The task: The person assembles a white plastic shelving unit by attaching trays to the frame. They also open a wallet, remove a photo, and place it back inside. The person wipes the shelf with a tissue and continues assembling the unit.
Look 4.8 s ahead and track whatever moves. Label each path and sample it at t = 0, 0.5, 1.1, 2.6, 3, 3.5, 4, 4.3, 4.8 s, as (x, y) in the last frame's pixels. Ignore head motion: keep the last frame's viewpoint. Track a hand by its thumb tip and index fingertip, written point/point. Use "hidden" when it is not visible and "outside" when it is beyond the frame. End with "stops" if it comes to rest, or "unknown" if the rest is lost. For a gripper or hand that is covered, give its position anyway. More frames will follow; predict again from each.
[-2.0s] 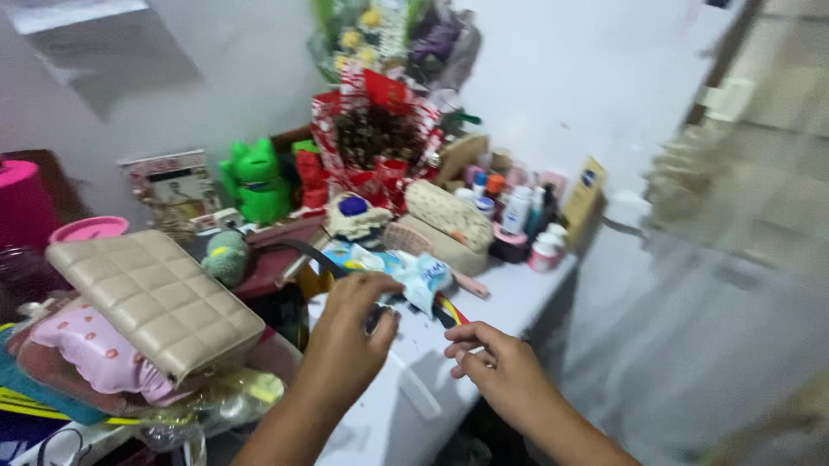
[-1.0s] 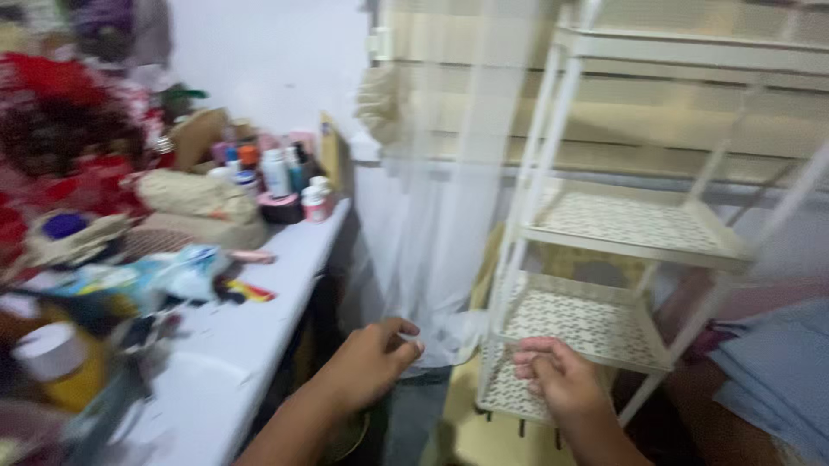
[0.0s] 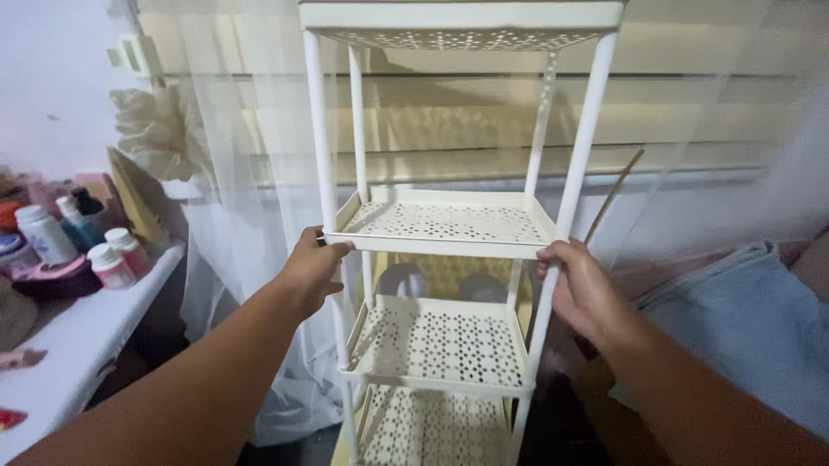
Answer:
white plastic shelving unit: (447, 233) (442, 238) (456, 254) (477, 260) (509, 259) (509, 267) (498, 261) (502, 262) (482, 262)
sheer white curtain: (272, 227) (272, 227) (272, 227) (272, 227) (272, 227) (251, 240) (235, 239) (222, 234) (265, 245)
left hand: (351, 243)/(331, 232) (322, 245)/(310, 230) (321, 286)/(331, 288) (389, 319)/(387, 313) (335, 291)/(321, 264) (236, 215)/(229, 209) (159, 149)/(154, 165) (130, 84)/(125, 88) (260, 269)/(271, 273)
right hand: (543, 252)/(537, 244) (549, 243)/(541, 253) (553, 275)/(550, 296) (589, 270)/(588, 270) (626, 269)/(627, 267) (609, 296)/(608, 288) (594, 281)/(598, 281) (590, 276)/(595, 278) (576, 274)/(581, 276)

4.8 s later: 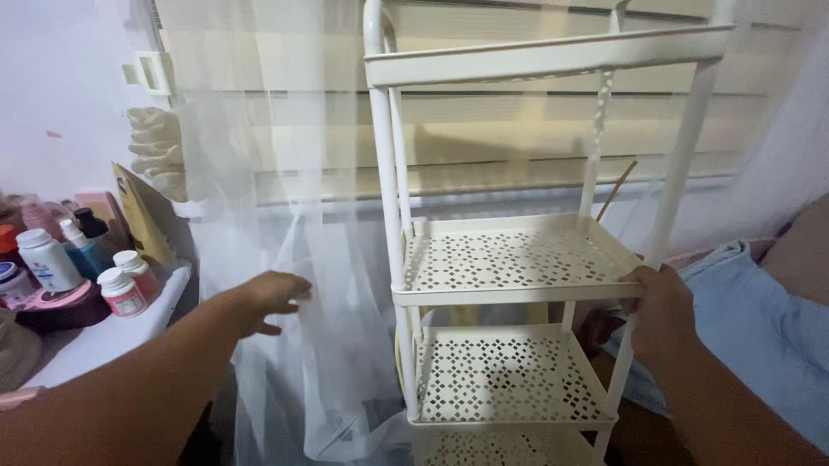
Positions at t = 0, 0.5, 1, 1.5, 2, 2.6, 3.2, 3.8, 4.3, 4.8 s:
white plastic shelving unit: (512, 265) (507, 270) (506, 266) (511, 249) (514, 249) (520, 249) (517, 259) (371, 306) (329, 301) (291, 313)
pale yellow plastic chair: (460, 317) (460, 317) (460, 317) (460, 317) (460, 317) (464, 360) (457, 364) (386, 451) (356, 434) (307, 410)
left hand: (304, 284)/(310, 287) (270, 290)/(271, 295) (342, 281)/(327, 260) (416, 288)/(401, 285) (416, 298)/(408, 285) (422, 311)/(408, 298) (416, 332)/(396, 318) (249, 431)/(208, 420) (173, 434)/(146, 435) outside
right hand: (630, 274)/(634, 275) (620, 279)/(624, 276) (617, 276)/(623, 256) (605, 246)/(590, 239) (609, 246)/(592, 236) (615, 238)/(605, 241) (617, 250)/(598, 233) (470, 275)/(457, 267) (448, 278)/(432, 273) (414, 268)/(400, 264)

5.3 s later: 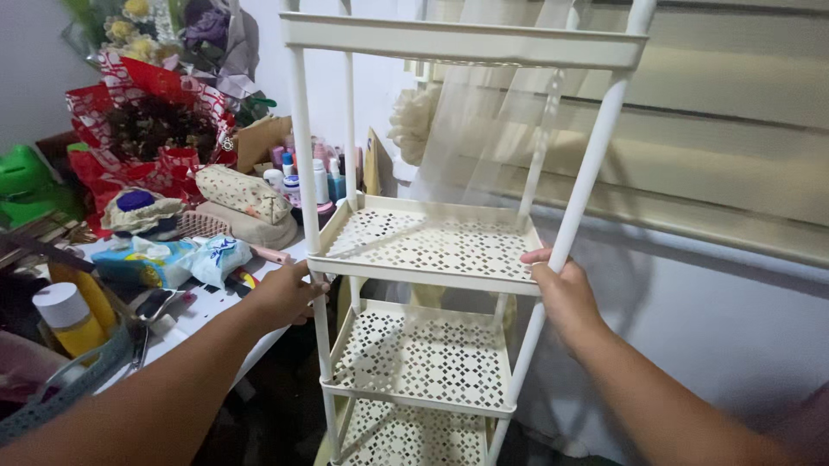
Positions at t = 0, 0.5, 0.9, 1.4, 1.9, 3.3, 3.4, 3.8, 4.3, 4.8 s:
left hand: (327, 288)/(327, 283) (325, 282)/(324, 272) (327, 281)/(322, 273) (311, 225)/(306, 225) (311, 243)/(299, 242) (319, 139)/(319, 156) (326, 137)/(321, 150) (329, 129)/(315, 128) (321, 128)/(305, 128) (318, 138)/(302, 135)
right hand: (537, 273)/(525, 265) (532, 272)/(527, 273) (533, 266)/(522, 265) (545, 236)/(548, 216) (557, 249)/(559, 240) (580, 181)/(575, 176) (582, 181)/(579, 176) (584, 190)/(584, 183) (579, 195)/(580, 203) (579, 194)/(579, 200)

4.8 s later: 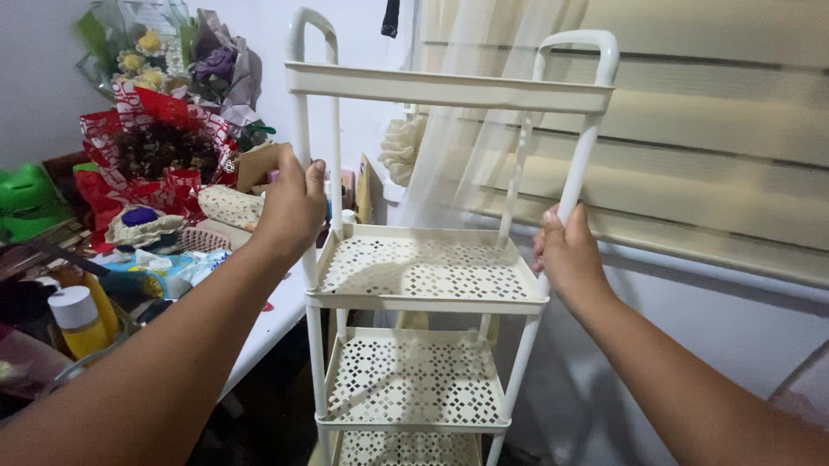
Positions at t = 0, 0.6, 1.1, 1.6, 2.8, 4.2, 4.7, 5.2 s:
left hand: (319, 166)/(304, 163) (322, 163)/(305, 160) (325, 154)/(308, 153) (317, 157)/(311, 158) (328, 285)/(311, 282) (320, 285)/(317, 304) stops
right hand: (546, 213)/(547, 218) (547, 216)/(549, 224) (551, 218)/(553, 229) (545, 232)/(550, 233) (521, 291)/(569, 256) (518, 295)/(521, 287) (519, 297)/(513, 302) (522, 298)/(515, 301)

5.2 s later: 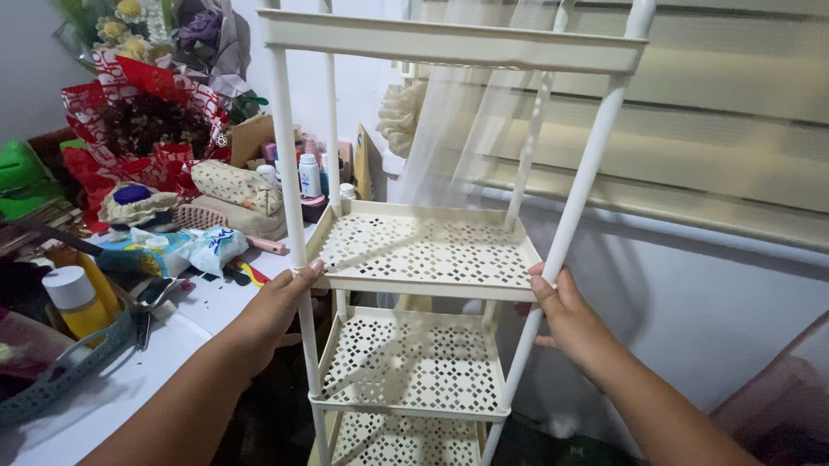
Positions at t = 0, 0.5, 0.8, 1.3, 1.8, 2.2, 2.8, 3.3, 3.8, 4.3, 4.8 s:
left hand: (316, 263)/(321, 281) (311, 265)/(318, 286) (310, 266)/(317, 283) (249, 434)/(279, 458) outside outside outside outside outside outside outside
right hand: (535, 274)/(527, 277) (531, 276)/(524, 276) (530, 276)/(522, 279) (514, 406)/(535, 398) (449, 440)/(439, 449) outside outside outside outside outside outside

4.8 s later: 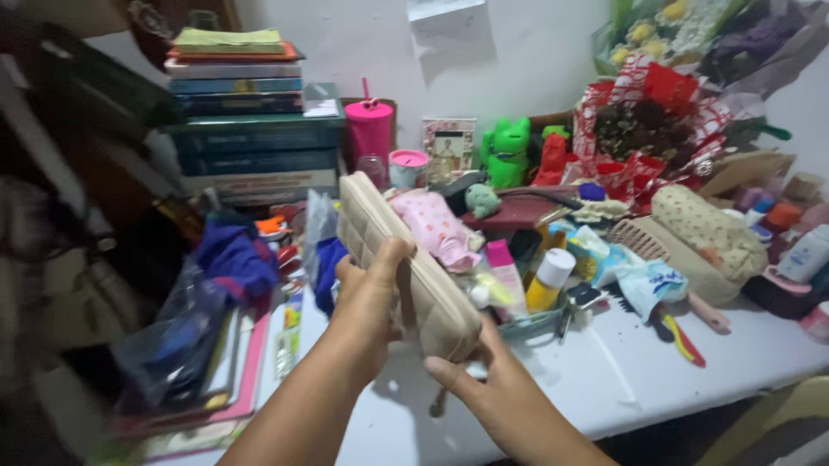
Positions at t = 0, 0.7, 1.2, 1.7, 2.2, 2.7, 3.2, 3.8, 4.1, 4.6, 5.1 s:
beige quilted wallet: (412, 269) (285, 319) (342, 337) (365, 357) (423, 374) (440, 401) (449, 417) (477, 381) (488, 385) (520, 397) (506, 408)
left hand: (407, 241)/(369, 251) (268, 286)/(212, 313) (325, 291)/(292, 314) (364, 322)/(304, 303) (428, 312)/(456, 307) (432, 395)/(466, 368) (446, 412)/(479, 394) (457, 367)/(482, 337) (431, 364)/(467, 376) (505, 404)/(476, 366) (462, 391)/(460, 373)
right hand: (434, 366)/(439, 321) (367, 418)/(369, 448) (422, 409)/(423, 452) (449, 383)/(441, 423) (460, 287)/(452, 312) (540, 294)/(538, 294) (546, 332)/(554, 334) (525, 354)/(508, 337) (561, 390)/(527, 347) (524, 402)/(529, 361) (545, 411)/(549, 382)

